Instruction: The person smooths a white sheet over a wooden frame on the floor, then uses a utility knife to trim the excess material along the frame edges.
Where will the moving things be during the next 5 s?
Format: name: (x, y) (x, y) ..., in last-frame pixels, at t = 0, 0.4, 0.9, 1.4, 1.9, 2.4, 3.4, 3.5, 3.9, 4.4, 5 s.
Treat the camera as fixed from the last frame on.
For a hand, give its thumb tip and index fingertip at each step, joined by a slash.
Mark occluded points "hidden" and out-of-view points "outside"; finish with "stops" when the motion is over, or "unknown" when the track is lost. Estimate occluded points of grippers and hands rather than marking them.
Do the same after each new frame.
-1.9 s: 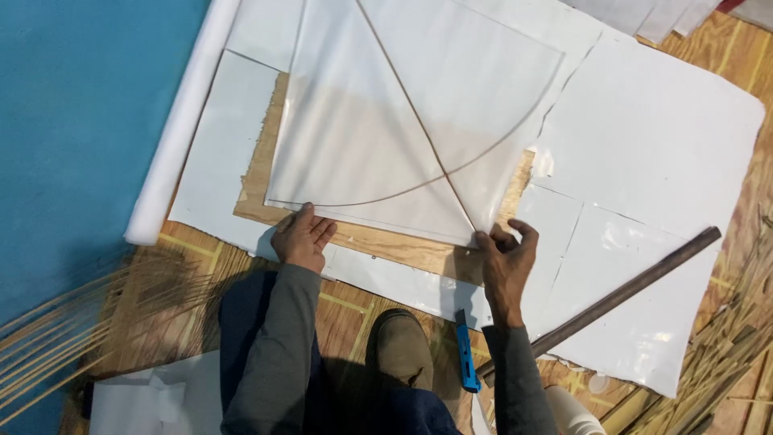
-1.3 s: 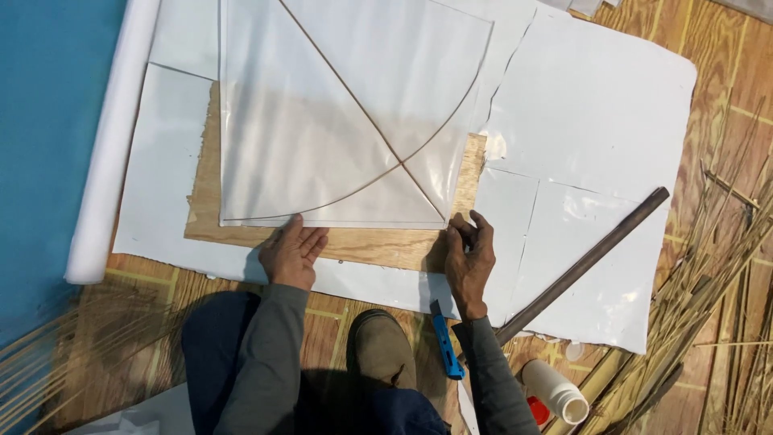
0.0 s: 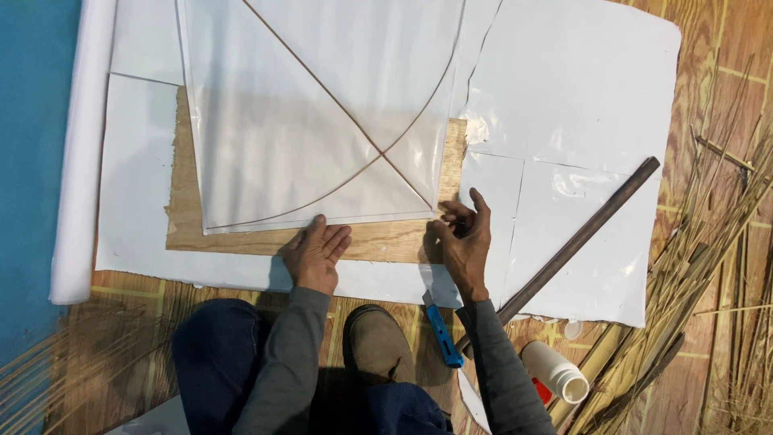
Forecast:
left hand: (324, 217)/(324, 220) (327, 221)/(327, 223) (327, 220)/(328, 224) (392, 225)/(389, 214) (389, 210)/(380, 218) (392, 207)/(381, 219) (358, 228)/(359, 222) (353, 227)/(354, 223) (346, 215)/(338, 225) (346, 214)/(338, 225) (381, 211)/(372, 219)
right hand: (432, 223)/(475, 190) (430, 225)/(448, 196) (430, 224)/(435, 202) (436, 216)/(444, 190) (432, 210)/(452, 173) (451, 204)/(478, 180) (406, 239)/(426, 202) (406, 239)/(426, 201) (407, 238)/(427, 200) (351, 257)/(363, 213) (388, 244)/(397, 206)

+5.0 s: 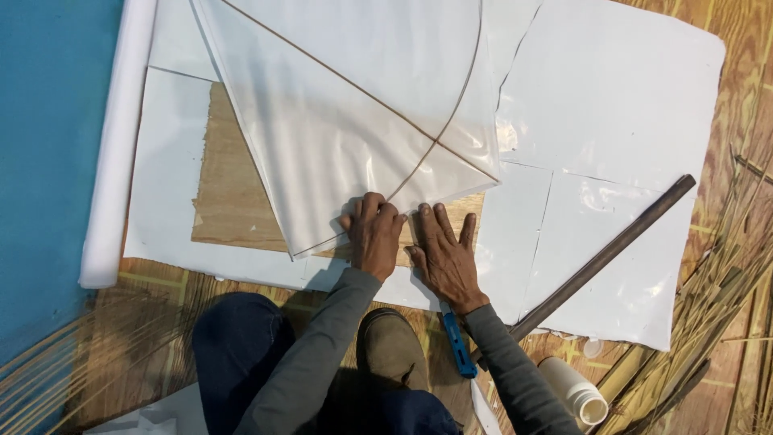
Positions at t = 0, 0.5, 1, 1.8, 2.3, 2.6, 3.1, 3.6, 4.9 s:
left hand: (403, 214)/(394, 222) (366, 236)/(361, 232) (357, 234)/(355, 236) (327, 244)/(321, 248) (314, 247)/(320, 249) (316, 243)/(315, 255) (315, 239)/(312, 250) (315, 241)/(314, 246) (343, 259)/(317, 234)
right hand: (409, 248)/(420, 210) (408, 249)/(419, 211) (407, 248)/(419, 210) (409, 248)/(418, 210) (409, 249)/(419, 211) (409, 249)/(418, 211) (386, 252)/(399, 209) (437, 229)/(461, 188) (369, 257)/(366, 217)

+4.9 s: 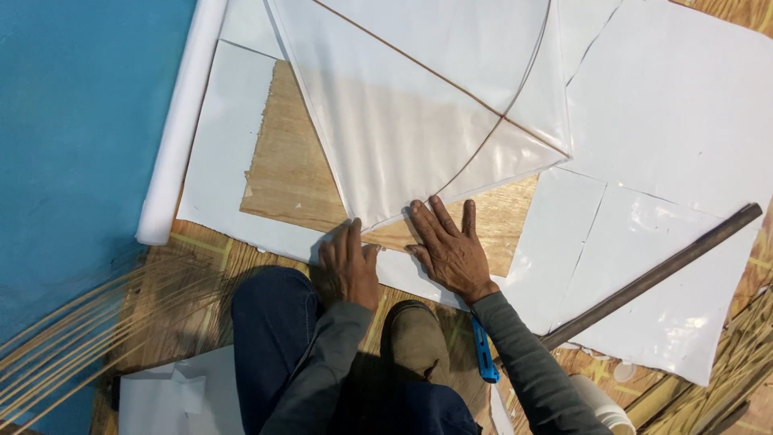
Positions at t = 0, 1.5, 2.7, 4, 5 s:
left hand: (378, 246)/(356, 219) (417, 262)/(393, 222) (410, 262)/(382, 220) (408, 262)/(383, 227) (410, 265)/(375, 225)
right hand: (407, 248)/(409, 208) (410, 248)/(410, 208) (391, 210)/(407, 171) (394, 207)/(405, 171) (532, 172)/(590, 152)

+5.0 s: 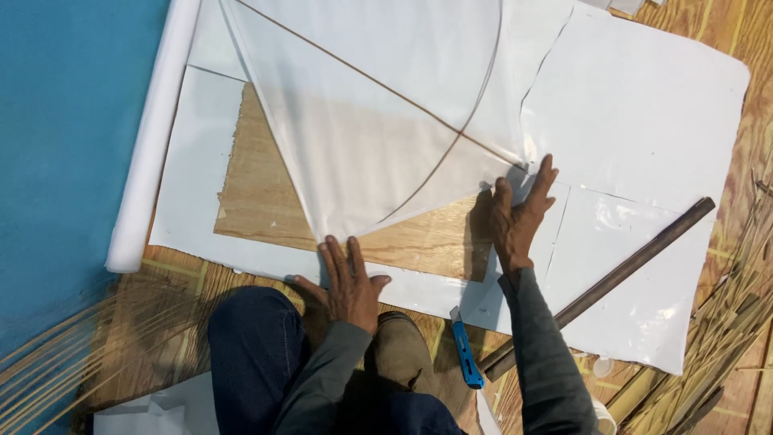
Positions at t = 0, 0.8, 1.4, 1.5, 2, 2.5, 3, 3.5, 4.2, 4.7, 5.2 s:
white kite with bamboo frame: (379, 82) (359, 92) stops
left hand: (389, 275)/(351, 238) (410, 262)/(382, 218) (429, 248)/(417, 211) (445, 236)/(447, 207) (457, 211)/(452, 216) (456, 210)/(451, 215) (460, 205)/(451, 212) (451, 207)/(443, 208) (379, 217)/(388, 201) (373, 216)/(375, 200) (415, 226)/(418, 213)
right hand: (498, 178)/(550, 156) (463, 206)/(534, 174) (482, 211)/(537, 186) (479, 208)/(534, 181) (483, 205)/(516, 179) (485, 207)/(510, 182) (487, 204)/(517, 178) (472, 205)/(525, 173) (479, 202)/(524, 176) (466, 202)/(534, 174) (558, 341)/(598, 326)

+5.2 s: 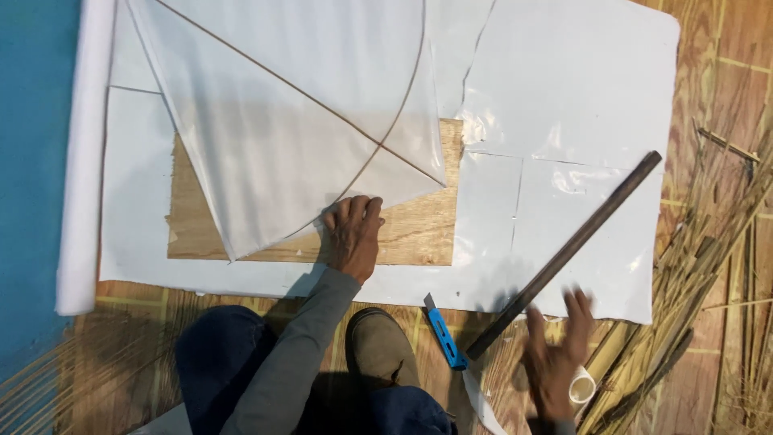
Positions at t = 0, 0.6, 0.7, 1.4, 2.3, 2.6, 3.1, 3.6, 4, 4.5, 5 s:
left hand: (380, 219)/(381, 206) (385, 215)/(408, 205) (389, 219)/(417, 203) (413, 220)/(445, 186) (404, 217)/(423, 200) (403, 212)/(409, 203) (398, 213)/(398, 207) (393, 207)/(392, 196) stops
right hand: (531, 312)/(566, 291) (547, 383)/(572, 394) (547, 385)/(571, 400) (567, 368)/(594, 370) (452, 212)/(443, 194) (456, 217)/(442, 195) (404, 224)/(404, 196) (435, 213)/(438, 189) (395, 229)/(396, 200) (406, 228)/(403, 203) (425, 210)/(429, 185)

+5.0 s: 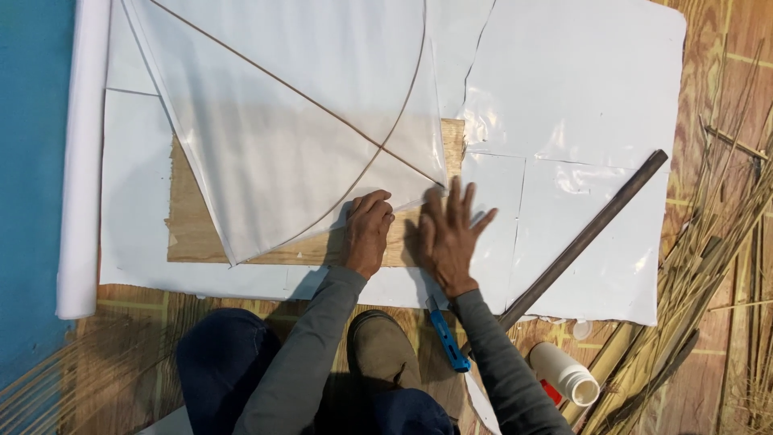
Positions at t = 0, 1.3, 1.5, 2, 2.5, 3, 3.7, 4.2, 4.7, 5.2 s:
white kite with bamboo frame: (300, 93) (326, 105) (327, 106) (319, 105) (321, 106) (322, 107) (323, 106) (333, 94) (344, 96) (344, 97)
left hand: (393, 209)/(392, 203) (407, 228)/(409, 208) (380, 250)/(384, 228) (374, 249)/(381, 237) (377, 242)/(374, 249) (379, 242)/(372, 250) (380, 245)/(374, 251) (409, 219)/(406, 220) (371, 247)/(377, 228) (368, 246)/(377, 224)
right hand: (424, 212)/(428, 187) (554, 397)/(573, 390) (553, 389)/(602, 370) (519, 330)/(534, 310) (396, 248)/(390, 218) (437, 225)/(436, 194) (415, 243)/(412, 212) (444, 209)/(444, 180) (382, 261)/(382, 223) (388, 256)/(389, 218)

